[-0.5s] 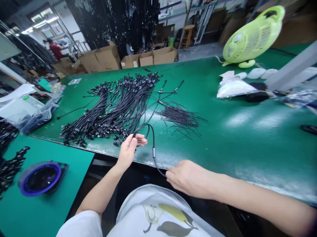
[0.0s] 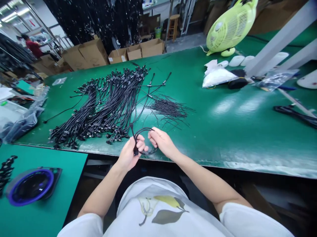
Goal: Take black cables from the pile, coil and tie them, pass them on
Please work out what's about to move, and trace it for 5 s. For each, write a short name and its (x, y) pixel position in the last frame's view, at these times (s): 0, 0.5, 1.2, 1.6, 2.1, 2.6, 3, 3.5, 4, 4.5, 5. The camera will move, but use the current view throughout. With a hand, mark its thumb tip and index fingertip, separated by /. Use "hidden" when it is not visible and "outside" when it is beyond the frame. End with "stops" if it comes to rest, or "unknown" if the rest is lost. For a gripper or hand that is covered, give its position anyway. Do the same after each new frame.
black cable with connectors: (144, 140) (145, 146) (150, 150) (153, 158) (156, 156) (147, 135) (153, 136) (152, 138) (151, 138) (142, 164) (149, 145)
thin black twist tie: hidden hidden hidden hidden hidden hidden (184, 110) (178, 118) (148, 143) (148, 140) (147, 137)
left hand: (135, 136)/(144, 142) (148, 149)/(148, 162) (150, 153)/(152, 160) (152, 156)/(151, 164) (155, 156)/(153, 164) (145, 141)/(147, 148) (151, 140)/(154, 146) (152, 141)/(155, 145) (150, 143)/(154, 140) (152, 157)/(148, 160) (149, 152)/(154, 145)
right hand: (149, 130)/(149, 136) (146, 136)/(142, 140) (152, 139)/(147, 140) (153, 159)/(156, 160) (157, 158)/(158, 159) (175, 106)/(173, 107) (189, 109)/(188, 110) (182, 119)/(181, 120) (155, 148)/(154, 151) (150, 160)/(150, 159) (152, 148)/(154, 149)

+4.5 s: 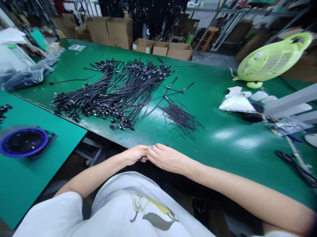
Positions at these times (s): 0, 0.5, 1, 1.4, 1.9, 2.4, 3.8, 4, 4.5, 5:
black cable with connectors: (144, 159) (156, 143) (156, 131) (147, 141) (161, 133) (169, 136) (281, 157) stops
black cable with connectors: hidden hidden hidden hidden hidden hidden hidden hidden (143, 110) (141, 91)
thin black twist tie: (156, 138) (157, 135) (158, 132) (145, 142) (151, 141) (157, 139) hidden hidden hidden hidden
left hand: (155, 155)/(149, 156) (152, 150)/(159, 144) (149, 135)/(157, 146) (143, 128)/(152, 142) (157, 149)/(154, 131) (158, 135)/(161, 130) (133, 123)/(133, 118) (136, 118)/(136, 119) (128, 117)/(132, 115) (122, 105)/(125, 110)
right hand: (152, 157)/(152, 156) (156, 147)/(156, 148) (157, 133)/(156, 140) (146, 144)/(148, 151) (155, 140)/(152, 140) (159, 147)/(154, 145) (242, 142)/(242, 129) (195, 131)/(190, 127) (145, 113)/(144, 113) (156, 74)/(156, 78)

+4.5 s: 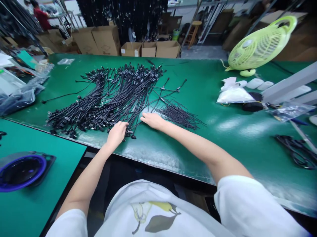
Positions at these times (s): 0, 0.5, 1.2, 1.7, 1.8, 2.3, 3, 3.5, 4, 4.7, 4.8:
black cable with connectors: (141, 117) (136, 100) (124, 88) (142, 143) (146, 145) (125, 135) (139, 149) (148, 152) (147, 159) (147, 165) (149, 167)
left hand: (127, 127)/(130, 124) (118, 119)/(122, 123) (87, 138)/(95, 140) (136, 149)/(142, 152) (135, 157)/(142, 160) (107, 140)/(110, 129) (140, 153)/(143, 154) (140, 150)/(140, 162) (147, 158)/(144, 170) (152, 179)/(152, 180) (153, 187)/(155, 183)
right hand: (144, 120)/(143, 120) (149, 81)/(149, 84) (172, 80)/(174, 81) (151, 141)/(154, 139) (154, 132)/(160, 128) (171, 141)/(166, 138) (146, 170)/(151, 169) (149, 138)/(149, 147) (139, 152)/(134, 154) (139, 160)/(138, 161) (140, 159)/(140, 159)

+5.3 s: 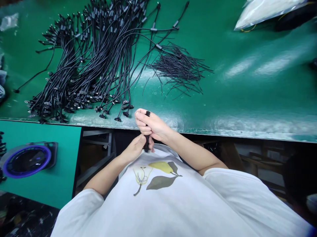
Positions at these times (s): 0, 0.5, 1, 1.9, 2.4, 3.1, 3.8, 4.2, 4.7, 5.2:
black cable with connectors: (148, 132) (152, 128) (155, 121) (140, 115) (150, 109) (140, 137) (150, 121) (144, 110) (138, 98) (139, 103)
thin black twist tie: hidden hidden hidden (177, 79) (165, 93) hidden hidden hidden (137, 100) (142, 107)
left hand: (145, 136)/(150, 144) (152, 131)/(156, 135) (152, 127)/(147, 139) (143, 119)/(144, 126) (150, 113)/(153, 113) (149, 128)/(145, 132) (149, 124)/(151, 122) (146, 109)/(143, 111) (132, 96)/(140, 91) (143, 116)/(149, 120)
right hand: (135, 113)/(138, 117) (141, 108)/(144, 113) (151, 135)/(142, 128) (177, 83)/(173, 84) (171, 93)/(168, 96) (147, 133)/(147, 131) (148, 125)/(151, 123) (146, 112)/(149, 113) (139, 104)/(140, 106) (143, 104)/(145, 110)

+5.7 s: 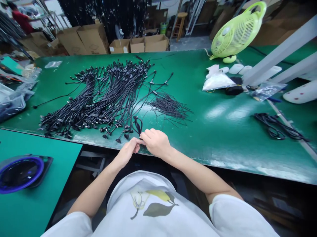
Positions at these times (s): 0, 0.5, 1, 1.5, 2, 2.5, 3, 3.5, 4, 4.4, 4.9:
black cable with connectors: (139, 130) (143, 141) (162, 143) (156, 136) (156, 132) (159, 134) (157, 143) (234, 124) (266, 115) (253, 114) (253, 114)
left hand: (135, 138)/(146, 144) (143, 145)/(146, 140) (154, 151)/(158, 159) (145, 137)/(153, 142) (149, 139)/(154, 143) (156, 148)/(156, 149) (155, 153)/(156, 153) (143, 140)/(142, 131) (119, 132)/(118, 126) (123, 130)/(120, 122) (107, 126)/(111, 127)
right hand: (142, 137)/(145, 140) (145, 141)/(146, 150) (150, 139)/(150, 135) (143, 155)/(138, 155) (152, 133)/(149, 125) (149, 130)/(152, 131) (148, 147)/(145, 137) (230, 131)/(230, 131) (260, 121)/(270, 109) (172, 116)/(167, 114) (140, 86)/(139, 87)

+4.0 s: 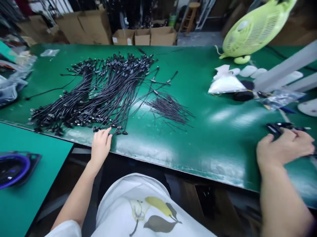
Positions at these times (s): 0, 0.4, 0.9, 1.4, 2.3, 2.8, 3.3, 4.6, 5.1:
black cable with connectors: (280, 130) (268, 131) (268, 131) (268, 131) hidden hidden hidden hidden hidden
black cable with connectors: hidden hidden (120, 100) (112, 93) (127, 123) (137, 143) (130, 148) (138, 165) (137, 168)
left hand: (111, 134)/(112, 127) (117, 131)/(115, 122) (99, 126)/(103, 127) (91, 120)/(97, 122) unknown
right hand: (271, 135)/(285, 123) (171, 121)/(165, 117) (139, 83)/(138, 84) (135, 59)/(134, 61) unknown

